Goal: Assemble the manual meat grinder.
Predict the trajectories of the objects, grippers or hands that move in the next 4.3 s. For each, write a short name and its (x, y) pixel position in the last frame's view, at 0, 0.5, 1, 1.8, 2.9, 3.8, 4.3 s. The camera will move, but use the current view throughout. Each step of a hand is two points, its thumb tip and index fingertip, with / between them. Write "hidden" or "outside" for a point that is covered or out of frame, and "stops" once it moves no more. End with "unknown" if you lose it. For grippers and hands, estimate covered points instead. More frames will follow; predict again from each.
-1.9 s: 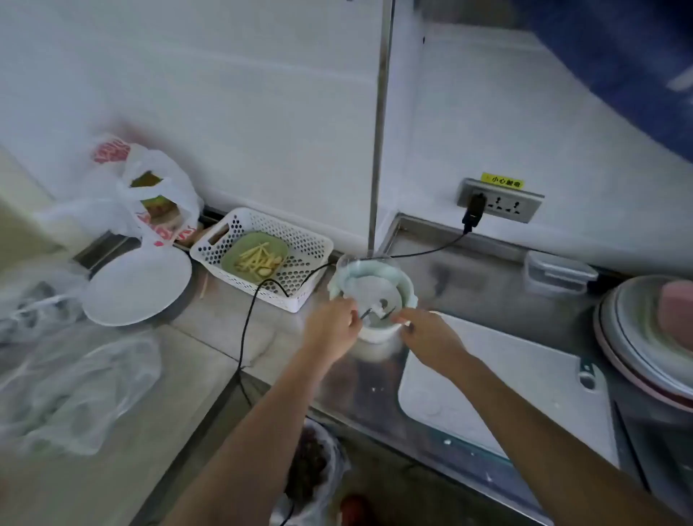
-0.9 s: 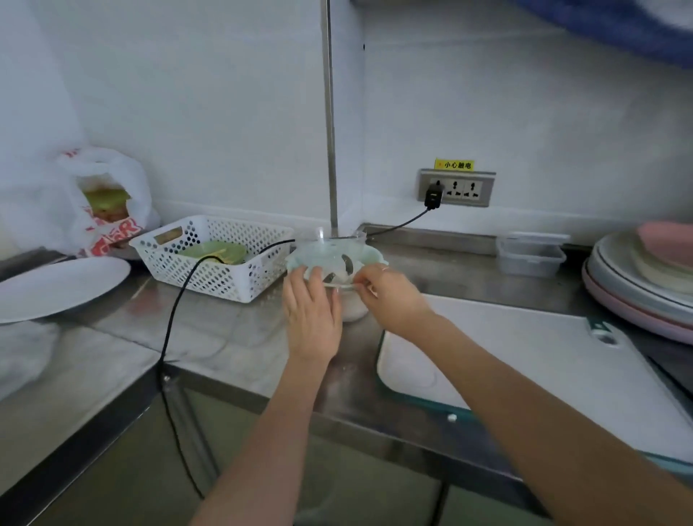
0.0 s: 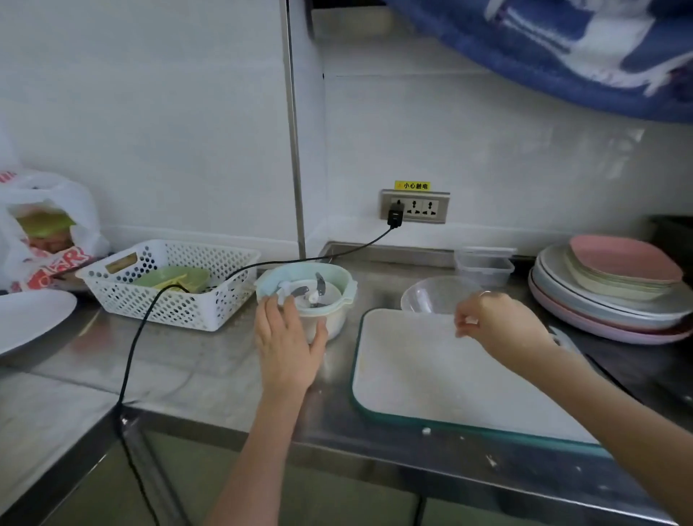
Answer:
clear plastic grinder bowl: (436, 303) (431, 338) (444, 330) (444, 330) (448, 326) (455, 322) (449, 323)
grinder blade with white shaft: (313, 293) (314, 281) (371, 239) (457, 276) (448, 335) (461, 321) (453, 326)
left hand: (318, 317)/(287, 303) (321, 284)/(310, 276) (372, 228)/(377, 230) (447, 274)/(452, 252) (474, 365)/(404, 282) stops
right hand: (458, 327)/(460, 330) (389, 296)/(397, 304) (399, 242)/(380, 248) (465, 266)/(456, 264) (443, 328)/(445, 325) (464, 308)/(459, 308) (453, 316)/(453, 313)

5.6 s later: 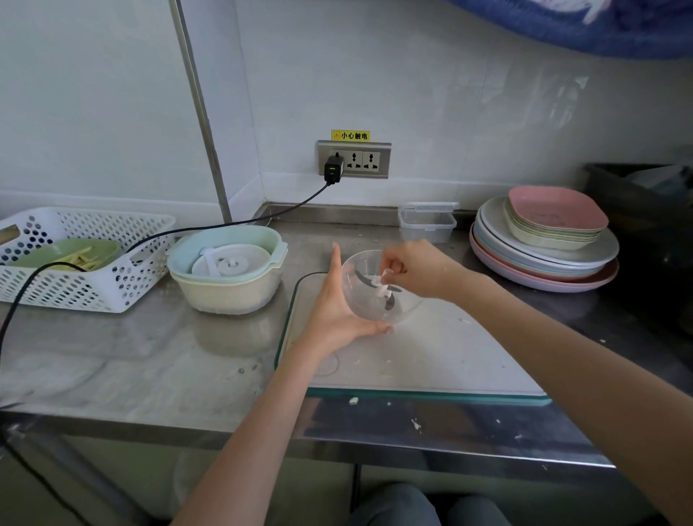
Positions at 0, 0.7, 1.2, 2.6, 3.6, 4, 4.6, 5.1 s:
clear plastic grinder bowl: (380, 287) (379, 287) (375, 284) (338, 309) (354, 306) (363, 297) (376, 310) (379, 308)
grinder blade with white shaft: (383, 289) (381, 295) (375, 291) (334, 311) (352, 308) (360, 301) (362, 305) (364, 310)
white round grinder lid: (231, 261) (231, 261) (231, 261) (308, 228) (466, 314) (444, 307) (384, 276) (374, 266)
left hand: (396, 329)/(333, 245) (401, 329)/(334, 246) (400, 327)/(345, 246) (355, 348)/(309, 282) (372, 342)/(320, 274) (393, 333)/(330, 264) (393, 345)/(358, 269) (366, 288)/(374, 261)
right hand: (383, 276)/(386, 275) (383, 283)/(380, 283) (358, 227)/(399, 259) (311, 206)/(312, 209) (491, 259)/(489, 295) (411, 339)/(441, 267) (369, 307)/(367, 240) (356, 287)/(347, 234)

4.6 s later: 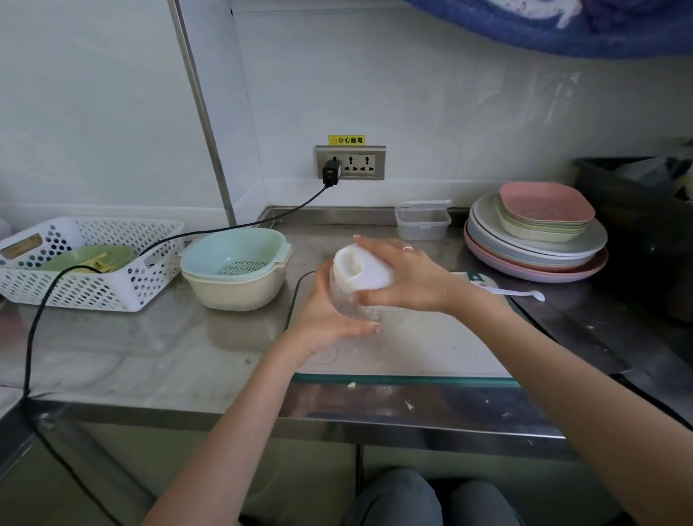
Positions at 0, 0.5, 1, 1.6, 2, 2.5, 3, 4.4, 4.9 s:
clear plastic grinder bowl: (362, 300) (359, 296) (366, 293) (377, 308) (382, 313) (384, 311) (385, 312) (377, 311) (374, 300)
grinder blade with white shaft: (348, 296) (348, 300) (362, 295) (371, 309) (377, 316) (376, 312) (379, 314) hidden hidden
white round grinder lid: (368, 269) (355, 258) (362, 254) (374, 272) (382, 278) (386, 274) (383, 273) (377, 275) (379, 260)
left hand: (379, 334)/(347, 264) (345, 278)/(361, 256) (328, 254)/(387, 259) (361, 255)/(412, 275) (372, 258)/(411, 271) (367, 255)/(412, 271) (371, 259)/(409, 269) (358, 256)/(406, 269) (343, 256)/(388, 258)
right hand: (352, 297)/(354, 236) (337, 277)/(334, 231) (352, 280)/(338, 225) (371, 301)/(344, 241) (382, 316)/(347, 249) (384, 307)/(349, 241) (377, 304)/(346, 237) (356, 295)/(353, 241) (352, 270)/(368, 227)

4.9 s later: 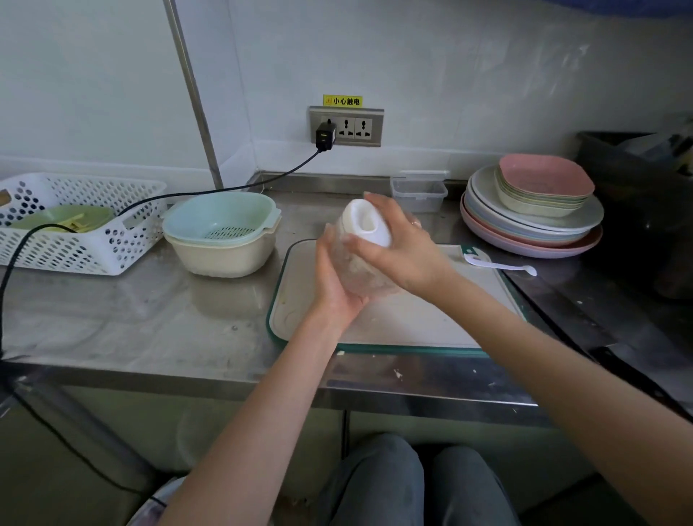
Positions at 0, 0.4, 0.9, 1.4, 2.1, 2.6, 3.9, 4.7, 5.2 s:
clear plastic grinder bowl: (365, 271) (365, 277) (363, 276) (361, 276) (360, 273) (366, 278) (374, 283) (373, 235) (343, 220)
white round grinder lid: (371, 229) (365, 236) (362, 238) (360, 241) (358, 236) (364, 239) (373, 248) (375, 204) (344, 196)
left hand: (334, 224)/(381, 228) (331, 228)/(381, 239) (340, 225)/(396, 237) (334, 228)/(388, 241) (323, 230)/(378, 237) (324, 235)/(375, 242) (352, 223)/(404, 238) (326, 249)/(326, 223) (315, 270)/(307, 245)
right hand: (343, 238)/(361, 194) (341, 252)/(346, 203) (343, 253)/(324, 207) (333, 254)/(332, 209) (329, 241)/(325, 205) (322, 235)/(339, 206) (359, 279)/(325, 219) (359, 232)/(378, 183) (323, 220)/(344, 178)

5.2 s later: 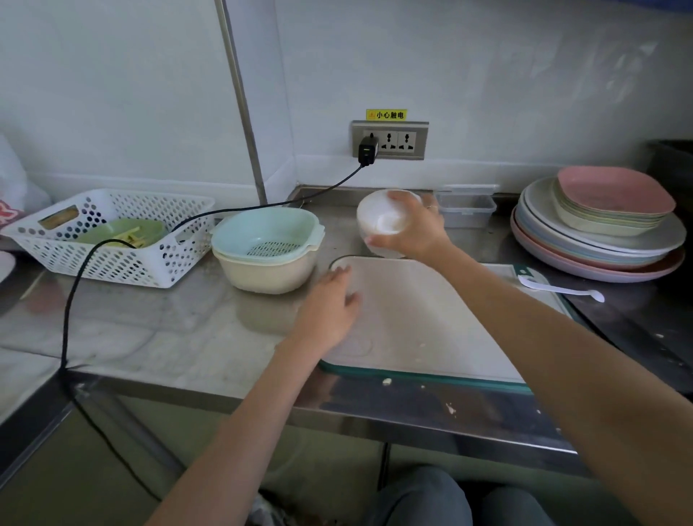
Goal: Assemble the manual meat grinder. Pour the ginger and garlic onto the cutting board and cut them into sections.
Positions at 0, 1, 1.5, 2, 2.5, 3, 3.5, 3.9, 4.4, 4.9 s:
small green dish: (121, 233) (121, 233) (122, 242) (121, 250) (140, 171) (420, 271) (431, 290) (421, 283) (429, 249) (435, 266)
pile of ginger strips and garlic: (128, 237) (118, 240) (115, 241) (114, 250) (109, 168) (418, 282) (432, 291) (417, 281) (422, 276) (423, 312)
left hand: (356, 289)/(348, 261) (140, 183)/(144, 173) (55, 226)/(63, 221) (68, 248)/(65, 244) (59, 160)/(60, 157) (364, 244)/(371, 237) (396, 265)/(401, 272) (382, 256)/(390, 261) (398, 241)/(413, 214) (398, 258)/(425, 232)
right hand: (365, 237)/(388, 194) (228, 182)/(231, 178) (148, 217)/(130, 219) (141, 241)/(139, 242) (155, 177)/(153, 180) (502, 302)/(462, 309) (437, 319)/(440, 253) (414, 306)/(411, 246) (437, 303)/(430, 257) (483, 293)/(449, 277)

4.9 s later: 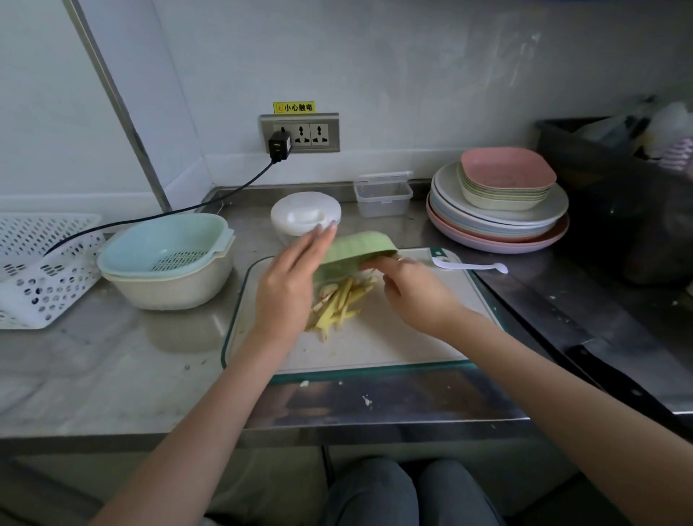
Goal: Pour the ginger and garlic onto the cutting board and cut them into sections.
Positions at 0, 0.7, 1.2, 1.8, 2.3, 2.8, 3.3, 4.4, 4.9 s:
small green dish: (349, 256) (325, 257) (312, 245) (341, 243) (384, 223) (383, 223) (374, 220) stops
left hand: (301, 252)/(323, 223) (273, 276)/(293, 241) (265, 254)/(273, 237) (251, 250)/(265, 277) (292, 258)/(293, 267) (291, 262)/(294, 266) (333, 276)/(324, 265) (324, 273)/(332, 257) (338, 289)/(339, 277)
right hand: (393, 278)/(361, 266) (374, 248)/(373, 234) (365, 231)/(368, 231) (389, 240)/(381, 251) (417, 216)/(417, 219) (430, 228)/(423, 218) (379, 288)/(354, 267) (354, 274)/(341, 274) (365, 283)/(351, 273)

